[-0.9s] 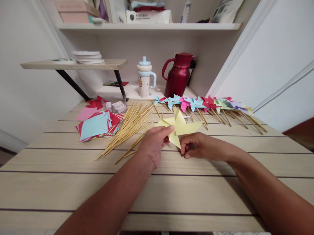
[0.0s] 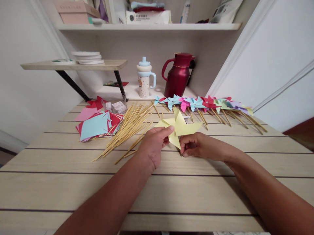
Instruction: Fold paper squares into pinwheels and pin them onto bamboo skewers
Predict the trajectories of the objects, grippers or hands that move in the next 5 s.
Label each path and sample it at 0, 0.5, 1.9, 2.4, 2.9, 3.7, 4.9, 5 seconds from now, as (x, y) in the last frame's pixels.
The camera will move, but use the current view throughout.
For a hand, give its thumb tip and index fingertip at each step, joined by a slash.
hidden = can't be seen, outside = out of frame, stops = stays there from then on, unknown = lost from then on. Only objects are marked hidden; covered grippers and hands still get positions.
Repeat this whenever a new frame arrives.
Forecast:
yellow paper pinwheel: (177, 128) (177, 129) (175, 126) (162, 119) (174, 119) (180, 121) (184, 123) (184, 123)
small metal thumbtack: (182, 155) (182, 155) (179, 155) (186, 133) (188, 129) (184, 130) stops
left hand: (177, 127)/(176, 129) (178, 127)/(177, 130) (176, 125)/(173, 130) (162, 121)/(162, 125) (169, 122)/(167, 125) (176, 127)/(175, 127) (180, 127)/(182, 129) (180, 127)/(182, 129)
right hand: (184, 155)/(185, 156) (183, 156)/(183, 156) (180, 156)/(182, 157) (186, 132)/(188, 135) (188, 128)/(189, 130) (187, 128)/(187, 132) stops

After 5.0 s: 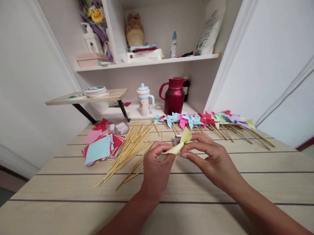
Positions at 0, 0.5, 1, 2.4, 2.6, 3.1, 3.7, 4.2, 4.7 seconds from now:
yellow paper pinwheel: (179, 146) (178, 143) (177, 142) (175, 140) (176, 140) (184, 153) (196, 168) (199, 169) (189, 159)
small metal thumbtack: (180, 154) (179, 153) (178, 151) (176, 147) hidden hidden hidden hidden hidden
left hand: (176, 150)/(178, 152) (175, 150)/(176, 149) (174, 149)/(173, 147) (170, 147)/(170, 147) (169, 147)/(170, 147) (171, 153)/(183, 154) (179, 167)/(191, 163) (182, 164)/(195, 164) (176, 158)/(187, 159)
right hand: (183, 152)/(182, 154) (182, 151)/(183, 153) (181, 150)/(184, 154) (180, 147)/(185, 151) (181, 147)/(188, 148) (189, 150)/(189, 149) (198, 165)/(195, 160) (204, 166)/(197, 162) (194, 154)/(195, 149)

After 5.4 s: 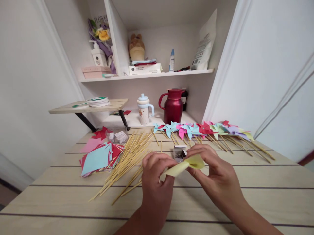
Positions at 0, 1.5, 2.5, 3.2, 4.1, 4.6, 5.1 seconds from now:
yellow paper pinwheel: (186, 164) (194, 183) (185, 157) (194, 182) (212, 154) (207, 155) (204, 154)
left hand: (173, 166)/(179, 168) (177, 185)/(191, 177) (177, 169)/(178, 165) (175, 170)/(185, 172) (127, 144)/(132, 141) (121, 147)/(123, 145) (129, 152)/(129, 152)
right hand: (187, 163)/(189, 165) (200, 177)/(198, 166) (182, 161)/(179, 156) (200, 175)/(192, 175) (200, 156)/(201, 151) (197, 160)/(195, 155) (195, 160)/(195, 152)

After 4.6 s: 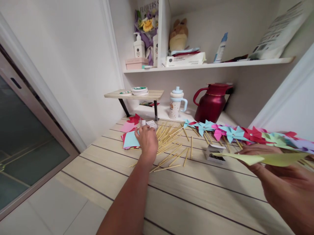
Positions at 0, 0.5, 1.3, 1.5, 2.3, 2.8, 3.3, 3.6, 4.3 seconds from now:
yellow paper pinwheel: (262, 159) (256, 157) (260, 157) (259, 156) (259, 156) (258, 158) (262, 151) (260, 147) (256, 147)
bamboo skewer: hidden hidden hidden hidden (162, 128) (165, 128) (151, 138) (154, 149) (165, 183)
left hand: (154, 132)/(156, 131) (159, 138)/(159, 139) (156, 137)/(158, 138) (156, 136)/(157, 137) (158, 132)/(159, 134) (161, 130)/(161, 132) (155, 141)/(149, 123) (145, 142)/(148, 129) (173, 157)/(172, 142)
right hand: (246, 160)/(242, 155) (243, 159)/(241, 153) (246, 158)/(246, 152) (246, 158)/(245, 151) (245, 159)/(243, 155) (244, 159)/(241, 157) (252, 155)/(249, 150) (248, 152)/(248, 146) (246, 152)/(246, 144)

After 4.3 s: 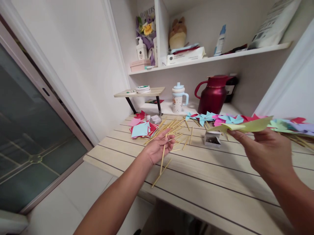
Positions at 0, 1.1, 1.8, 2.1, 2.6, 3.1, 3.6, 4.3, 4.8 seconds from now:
yellow paper pinwheel: (240, 127) (237, 129) (234, 131) (234, 131) (233, 130) (236, 128) (235, 129) (245, 119) (247, 117)
bamboo skewer: (161, 174) (161, 174) (161, 174) (162, 173) (174, 172) (183, 175) (186, 177) (201, 145) (215, 151)
left hand: (171, 140)/(171, 129) (164, 152)/(167, 149) (159, 164)/(161, 168) (160, 180)/(154, 183) (178, 186)/(172, 188) (168, 161)/(176, 155) (183, 169)/(182, 174) (200, 146)/(203, 148) (209, 155)/(211, 153)
right hand: (231, 131)/(234, 126) (227, 133)/(229, 127) (223, 135)/(225, 127) (223, 136)/(224, 129) (223, 136)/(224, 129) (226, 133)/(227, 129) (225, 134)/(226, 128) (239, 123)/(240, 120) (242, 121)/(241, 127)

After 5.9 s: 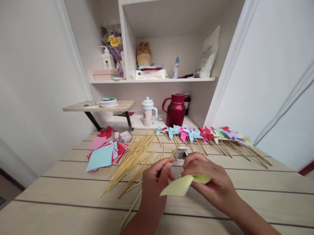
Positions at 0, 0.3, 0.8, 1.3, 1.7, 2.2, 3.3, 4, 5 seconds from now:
yellow paper pinwheel: (187, 181) (201, 180) (205, 184) (203, 183) (204, 184) (203, 184) (205, 184) stops
bamboo skewer: (171, 158) (181, 168) (181, 169) (179, 169) (180, 169) (177, 165) (181, 170) stops
left hand: (171, 163)/(175, 161) (175, 173)/(183, 167) (171, 174)/(176, 165) (170, 176)/(176, 171) (172, 175)/(177, 171) (173, 171)/(179, 174) (171, 173)/(177, 167) (172, 174)/(178, 169) (168, 173)/(174, 171)
right hand: (187, 179)/(183, 178) (199, 175)/(194, 173) (206, 179)/(197, 173) (204, 179)/(197, 175) (204, 178)/(197, 174) (204, 178)/(197, 174) (204, 179)/(198, 174) (205, 177)/(196, 175) (207, 178)/(198, 175)

